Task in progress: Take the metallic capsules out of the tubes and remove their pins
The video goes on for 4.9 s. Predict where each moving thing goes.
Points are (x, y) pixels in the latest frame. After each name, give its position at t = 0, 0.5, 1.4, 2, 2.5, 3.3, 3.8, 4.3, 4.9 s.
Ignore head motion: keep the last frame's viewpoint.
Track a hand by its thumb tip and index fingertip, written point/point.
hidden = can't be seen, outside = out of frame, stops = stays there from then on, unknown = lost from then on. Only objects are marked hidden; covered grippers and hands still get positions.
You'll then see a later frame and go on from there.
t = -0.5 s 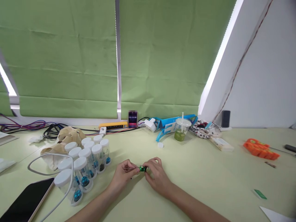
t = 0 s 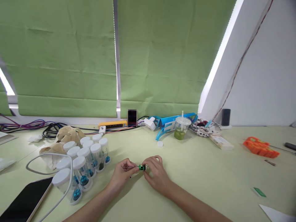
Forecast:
green metallic capsule: (142, 167) (142, 167) (142, 167) (142, 168) (142, 167) (144, 175) hidden hidden (149, 174)
small metal hex key: (130, 167) (130, 167) (130, 167) (130, 167) (129, 167) (143, 165) stops
left hand: (139, 167)/(133, 170) (139, 168)/(133, 171) (139, 168)/(132, 170) (140, 168)/(133, 171) (139, 168)/(132, 170) (141, 146)/(142, 146) (145, 133)/(151, 128) (147, 133)/(152, 131) (139, 153)/(146, 146)
right hand: (148, 170)/(143, 167) (148, 170)/(142, 168) (148, 170)/(143, 167) (148, 171)/(143, 168) (148, 171)/(143, 168) (148, 178)/(142, 174) (145, 172)/(143, 174) (144, 174)/(145, 177) (144, 175)/(144, 167)

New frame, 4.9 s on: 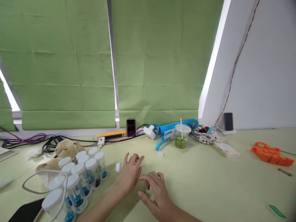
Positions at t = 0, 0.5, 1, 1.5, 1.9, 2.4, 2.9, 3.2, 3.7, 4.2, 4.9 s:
green metallic capsule: (146, 192) (147, 182) (142, 187) (136, 191) (133, 189) hidden hidden hidden hidden hidden hidden
clear tube with white base: (123, 167) (118, 184) (129, 185) (132, 192) (128, 190) (126, 190) (122, 184) (123, 184) (124, 183) (128, 183) (129, 181)
small metal hex key: (141, 180) (141, 180) hidden hidden hidden hidden hidden hidden (143, 190) (140, 183) hidden
left hand: (136, 166)/(144, 158) (128, 182)/(140, 171) (134, 189)/(141, 175) (137, 197)/(143, 180) (134, 191)/(140, 175) (134, 191)/(141, 179) (130, 186)/(135, 175) (127, 187)/(136, 176) (126, 187)/(135, 178) (133, 189)/(138, 178) (129, 184)/(129, 170)
right hand: (141, 194)/(140, 183) (157, 164)/(154, 169) (149, 175)/(147, 174) (148, 177)/(149, 181) (147, 181)/(145, 181) (145, 186)/(140, 188) (151, 181)/(146, 176) (147, 182)/(146, 182) (151, 186)/(149, 187) (145, 181)/(143, 184) (159, 157)/(157, 154)

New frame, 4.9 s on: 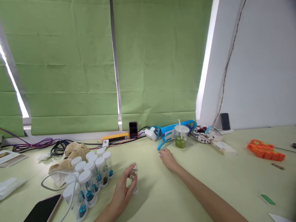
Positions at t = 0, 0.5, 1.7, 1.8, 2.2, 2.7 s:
clear tube with white base: (134, 178) (134, 179) (134, 183) stops
white tube cap: (161, 155) (145, 152) (133, 169) stops
right hand: (161, 157)/(158, 155) (144, 154)/(144, 152) (134, 172)/(133, 167) (134, 172)/(133, 168) (134, 174)/(134, 168) (133, 177)/(133, 168)

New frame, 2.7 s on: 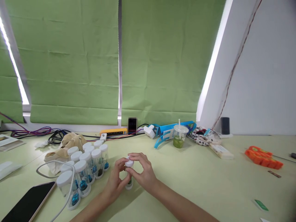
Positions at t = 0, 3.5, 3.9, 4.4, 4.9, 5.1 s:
green metallic capsule: (129, 182) (102, 172) (103, 172) (107, 171) (132, 167) (141, 164)
clear tube with white base: (129, 176) (101, 168) (101, 167) (106, 166) (131, 162) (141, 159)
white tube cap: (129, 163) (100, 156) (101, 155) (106, 155) (132, 150) (141, 148)
bunch of white-capped tubes: (84, 170) (92, 160) (91, 160) (95, 159) (122, 154) (132, 152)
clear tube with white base: hidden (82, 179) (81, 178) (87, 174) (116, 165) (126, 162)
white tube cap: hidden (79, 168) (78, 166) (85, 164) (115, 155) (126, 152)
blue metallic capsule: hidden (85, 188) (84, 187) (90, 183) (118, 173) (127, 170)
left hand: (129, 172)/(128, 162) (84, 192)/(95, 163) (77, 190)/(94, 167) (82, 189)/(100, 161) (112, 179)/(125, 154) (125, 174)/(134, 151)
right hand: (128, 169)/(129, 160) (107, 178)/(102, 146) (108, 174)/(97, 149) (113, 174)/(98, 149) (136, 170)/(121, 146) (147, 167)/(132, 147)

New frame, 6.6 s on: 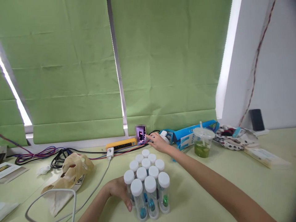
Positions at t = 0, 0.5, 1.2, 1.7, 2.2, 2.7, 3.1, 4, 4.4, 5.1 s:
green metallic capsule: (165, 201) (165, 201) (165, 201) (165, 201) (165, 201) (165, 186) (165, 167) stops
clear tube with white base: (164, 194) (164, 194) (164, 194) (164, 194) (164, 194) (165, 180) (165, 162) stops
white tube cap: (164, 179) (164, 179) (164, 179) (164, 179) (164, 179) (164, 164) (164, 150) stops
bunch of white-capped tubes: (147, 183) (147, 183) (147, 183) (147, 183) (147, 183) (151, 174) (154, 158) stops
clear tube with white base: (140, 201) (140, 201) (140, 201) (140, 201) (140, 201) (146, 187) (149, 166) (143, 163) (142, 170) (156, 196)
white tube cap: (136, 187) (136, 187) (136, 187) (136, 187) (136, 187) (143, 174) (147, 155) (142, 153) (142, 161) (164, 178)
blue metallic capsule: (143, 213) (143, 213) (143, 213) (143, 213) (143, 213) (148, 197) (147, 188) (145, 171) (142, 179) (149, 192)
left hand: (128, 221)/(149, 188) (126, 219)/(148, 184) (127, 219)/(147, 180) (127, 221)/(148, 183) (130, 221)/(148, 177) (148, 203)/(155, 173) (151, 177)/(153, 152) (149, 172)/(143, 159) (146, 179)/(142, 166) (157, 201)/(156, 194)
right hand: (150, 143)/(146, 136) (145, 134)/(143, 128) (146, 140)/(144, 136) (148, 141)/(142, 137) (178, 206)/(161, 158) (163, 201)/(154, 160) (162, 176)/(156, 147) (177, 186)/(172, 181) (174, 184)/(171, 182) (170, 180)/(174, 189)

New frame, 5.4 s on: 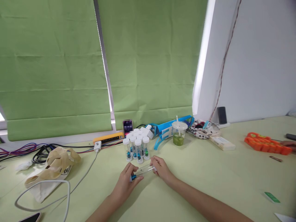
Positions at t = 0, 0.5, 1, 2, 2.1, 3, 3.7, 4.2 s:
green metallic capsule: (147, 154) (147, 154) (147, 154) (147, 154) (147, 154) (147, 154) (142, 166) (138, 176)
clear tube with white base: (146, 149) (146, 149) (146, 149) (146, 149) (146, 149) (146, 149) (144, 165) (140, 177)
white tube cap: (146, 140) (146, 140) (146, 140) (146, 140) (146, 140) (146, 140) (161, 159) hidden
clear tube with white base: (140, 173) (134, 170) (133, 170) (113, 165) (101, 160) (108, 158) (115, 156) (115, 156)
white tube cap: (154, 168) (157, 172) (155, 172) (158, 171) (160, 170) (162, 152) (167, 154) (167, 154)
blue metallic capsule: (134, 177) (127, 174) (129, 170) (138, 180) (139, 179) (139, 181) (139, 181) hidden
left hand: (141, 176)/(138, 173) (130, 163)/(130, 170) (131, 164)/(128, 170) (109, 157)/(108, 164) (101, 156)/(103, 162) unknown
right hand: (151, 158)/(152, 165) (152, 167)/(146, 165) (149, 175)/(141, 169) (155, 177)/(151, 179) (159, 180)/(151, 178) (158, 150)/(158, 139) (157, 156)/(160, 163) (155, 162)/(155, 174)

